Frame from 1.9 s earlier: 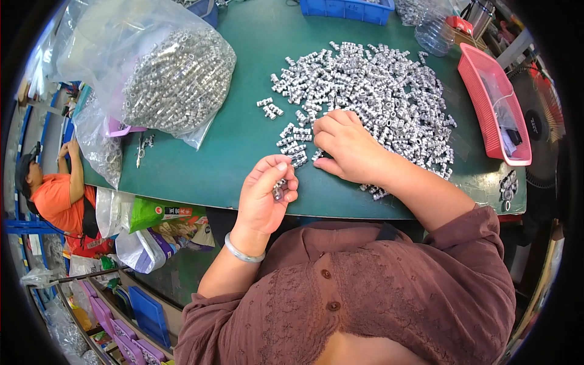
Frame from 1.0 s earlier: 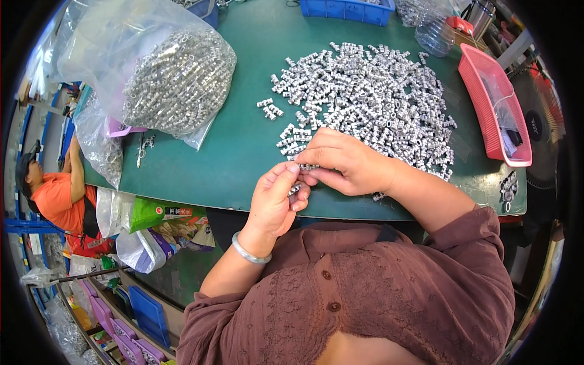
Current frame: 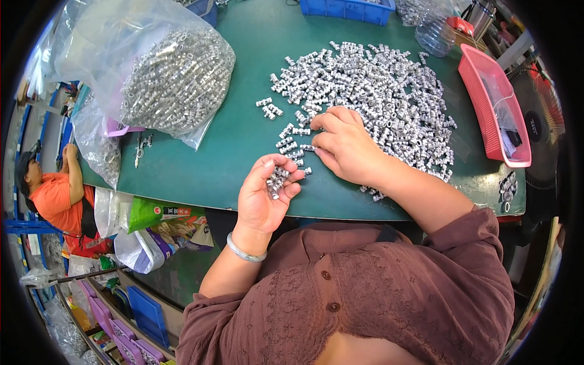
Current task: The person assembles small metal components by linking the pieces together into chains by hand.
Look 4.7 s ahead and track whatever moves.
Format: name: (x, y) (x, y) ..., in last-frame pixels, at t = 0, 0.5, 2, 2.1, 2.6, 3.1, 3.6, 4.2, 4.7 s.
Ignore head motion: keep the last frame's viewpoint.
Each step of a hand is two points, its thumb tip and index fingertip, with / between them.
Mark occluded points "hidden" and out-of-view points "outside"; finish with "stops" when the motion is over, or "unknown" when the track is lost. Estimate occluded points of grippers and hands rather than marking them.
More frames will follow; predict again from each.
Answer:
handful of small metal parts: (276, 182) (282, 185) (274, 187) (272, 187) (267, 188) (276, 186) (268, 184) stops
left hand: (266, 160)/(281, 156) (275, 155)/(287, 155) (270, 164)/(277, 158) (265, 164)/(273, 157) (265, 164)/(268, 156) (277, 162)/(280, 153) (262, 157)/(273, 158) (261, 160)/(266, 151) (257, 156)/(266, 158)
right hand: (320, 152)/(316, 144) (312, 170)/(310, 156) (309, 162)/(310, 156) (309, 161)/(310, 156) (308, 163)/(304, 154) (306, 162)/(303, 158) (302, 176)/(301, 163) (300, 162)/(300, 159) (301, 186)/(289, 173)

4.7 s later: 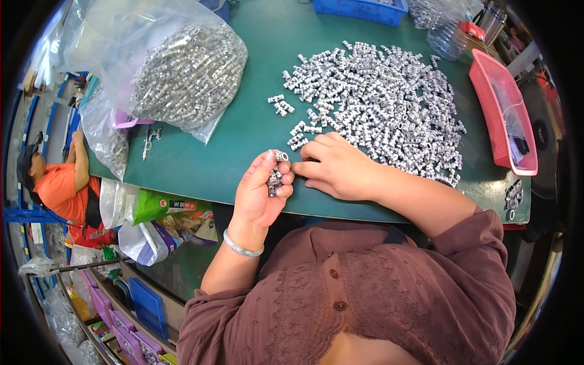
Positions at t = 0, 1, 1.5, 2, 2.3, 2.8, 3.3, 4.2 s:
handful of small metal parts: (275, 181) (288, 183) (276, 178) (278, 176) (273, 177) (272, 182) (284, 178) (286, 173)
left hand: (267, 152)/(277, 155) (282, 158)/(292, 156) (260, 155)/(275, 160) (266, 156)/(282, 145) (265, 157)/(286, 147) (266, 161)/(290, 152) (274, 156)/(292, 148) (276, 150)/(290, 153)
right hand: (310, 184)/(299, 171) (317, 155)/(308, 141) (321, 157)/(320, 152) (321, 153)/(323, 145) (322, 154)/(325, 148) (322, 157)/(326, 151) (320, 158)/(324, 152) (322, 156)/(311, 140)

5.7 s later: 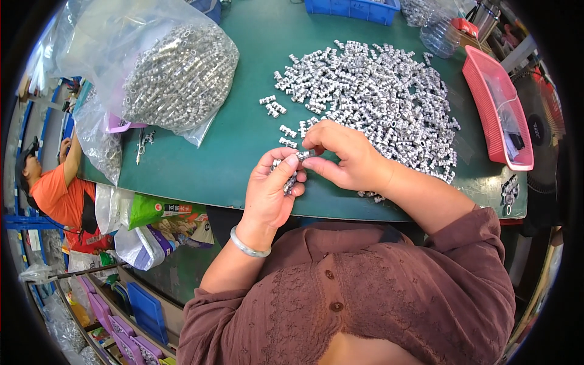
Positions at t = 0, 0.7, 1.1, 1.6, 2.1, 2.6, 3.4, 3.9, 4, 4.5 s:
handful of small metal parts: (288, 181) (263, 175) (264, 176) (280, 178) (272, 175) (288, 178) (273, 173) (292, 180) (290, 179) (279, 174)
small ribbed metal piece: (288, 142) (284, 141) (303, 153) (291, 157) hidden hidden hidden hidden hidden hidden
left hand: (290, 157)/(292, 153) (250, 158)/(260, 149) (253, 154)/(261, 149) (277, 152)/(285, 151) (262, 152)/(275, 151) (285, 149)/(291, 147) (260, 149)/(277, 148) (291, 154)/(296, 151) (288, 155)/(292, 149) (269, 154)/(280, 146)
right hand: (311, 166)/(307, 146) (310, 160)/(296, 143) (312, 156)/(306, 148) (310, 149)/(298, 128) (311, 158)/(294, 138) (312, 154)/(294, 118) (323, 143)/(318, 137) (312, 162)/(306, 143) (314, 153)/(308, 128) (320, 145)/(311, 135)

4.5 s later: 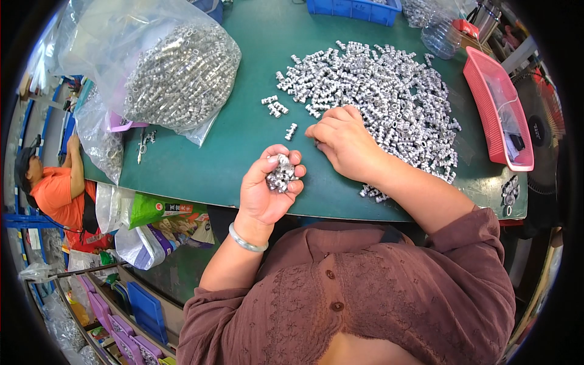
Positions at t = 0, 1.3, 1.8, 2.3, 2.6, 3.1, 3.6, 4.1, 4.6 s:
handful of small metal parts: (280, 173) (269, 168) (287, 172) (274, 163) (172, 127) (55, 41) hidden hidden hidden
small ribbed metal piece: (290, 131) (289, 133) (293, 144) hidden hidden hidden hidden hidden hidden
left hand: (271, 154)/(281, 146) (251, 148)/(267, 140) (276, 144)/(285, 139) (259, 138)/(272, 137) (148, 105)/(157, 103) unknown
right hand: (322, 145)/(312, 135) (309, 132)/(296, 123) (309, 148)/(306, 138) (345, 162)/(336, 136) (347, 166)/(339, 141) (343, 165)/(336, 140) (340, 161)/(333, 133) (336, 149)/(336, 110) (363, 152)/(356, 138)

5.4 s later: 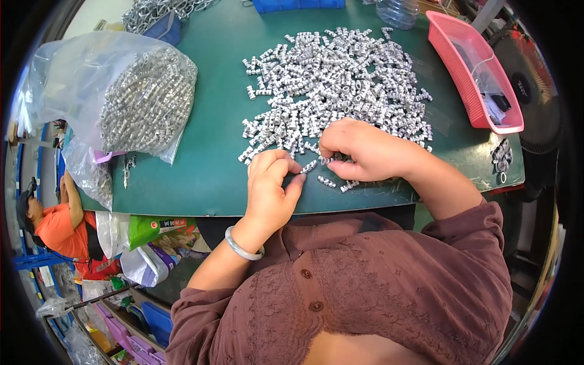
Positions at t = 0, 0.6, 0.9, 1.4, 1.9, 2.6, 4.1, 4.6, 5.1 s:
handful of small metal parts: hidden (297, 154) (292, 152) (291, 161) (290, 170) (292, 181) (287, 180) (288, 177) (280, 182)
left hand: (298, 176)/(295, 170) (289, 161)/(287, 157) (284, 158)/(283, 149) (297, 154)/(305, 144) (283, 151)/(294, 143) (293, 152)/(301, 163) (281, 148)/(286, 164) (285, 152)/(294, 157) (277, 153)/(285, 155)
right hand: (335, 169)/(332, 159) (329, 148)/(320, 138) (328, 149)/(319, 136) (323, 152)/(318, 144) (339, 176)/(339, 164) (326, 175)/(324, 157) unknown

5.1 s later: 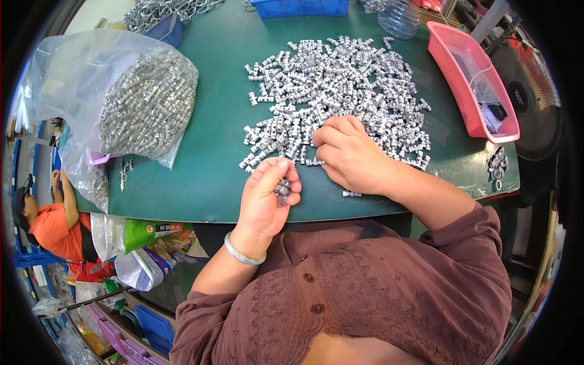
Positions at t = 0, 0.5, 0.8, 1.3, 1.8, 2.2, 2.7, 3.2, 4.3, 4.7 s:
handful of small metal parts: (282, 190) (291, 192) (285, 188) (291, 192) (290, 189) (289, 186) (298, 193) (299, 190) (288, 193) (292, 192)
left hand: (279, 161)/(287, 163) (292, 164)/(300, 161) (280, 161)/(289, 166) (292, 163)/(299, 161) (286, 159)/(297, 165) (280, 160)/(293, 159) (296, 164)/(308, 170) (297, 165)/(305, 167) (297, 169)/(298, 159) (294, 167)/(302, 162)
right hand: (327, 166)/(326, 158) (332, 163)/(333, 147) (326, 167)/(330, 154) (322, 166)/(322, 156) (342, 166)/(343, 156) (339, 169)/(333, 160) (327, 162)/(326, 155) (328, 164)/(325, 153) (328, 159)/(328, 155) (326, 155)/(319, 144)

